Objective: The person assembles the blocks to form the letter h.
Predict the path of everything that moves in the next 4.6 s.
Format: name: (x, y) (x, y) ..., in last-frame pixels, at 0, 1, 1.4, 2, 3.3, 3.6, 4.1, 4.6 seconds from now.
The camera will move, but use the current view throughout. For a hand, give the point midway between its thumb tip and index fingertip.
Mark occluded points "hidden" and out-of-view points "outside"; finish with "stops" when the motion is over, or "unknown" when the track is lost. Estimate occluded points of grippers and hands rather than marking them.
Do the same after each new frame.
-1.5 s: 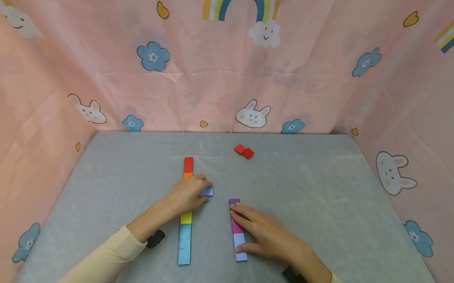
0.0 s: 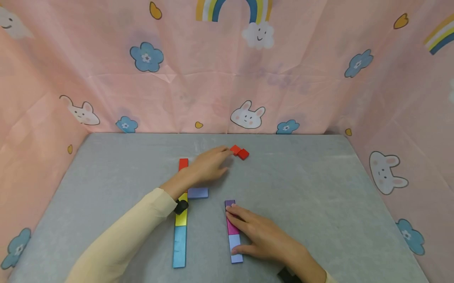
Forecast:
red square block: (236, 149) hidden hidden (221, 166) (216, 187) (215, 190) stops
left hand: (238, 160) (242, 160) (236, 161) (229, 166) (228, 188) (226, 190) (224, 193) (224, 193)

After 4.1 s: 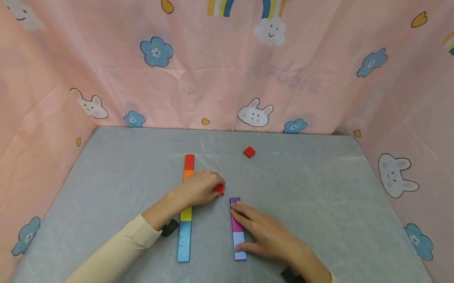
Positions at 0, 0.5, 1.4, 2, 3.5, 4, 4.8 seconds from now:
left hand: (230, 190) (229, 191) (227, 190) (228, 190) (248, 163) (253, 156) (260, 159)

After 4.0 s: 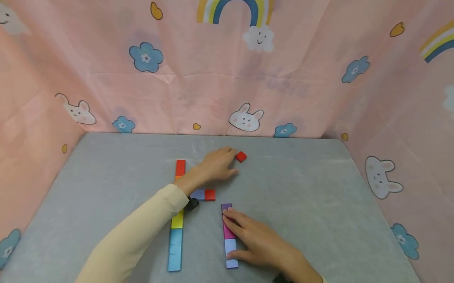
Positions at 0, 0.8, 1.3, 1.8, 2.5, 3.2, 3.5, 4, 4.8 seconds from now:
red square block: (241, 156) (243, 160) (239, 167) (238, 171) (227, 185) (222, 193) (222, 196) stops
left hand: (244, 160) (251, 163) (249, 170) (246, 172) (236, 185) (232, 193) (233, 197) stops

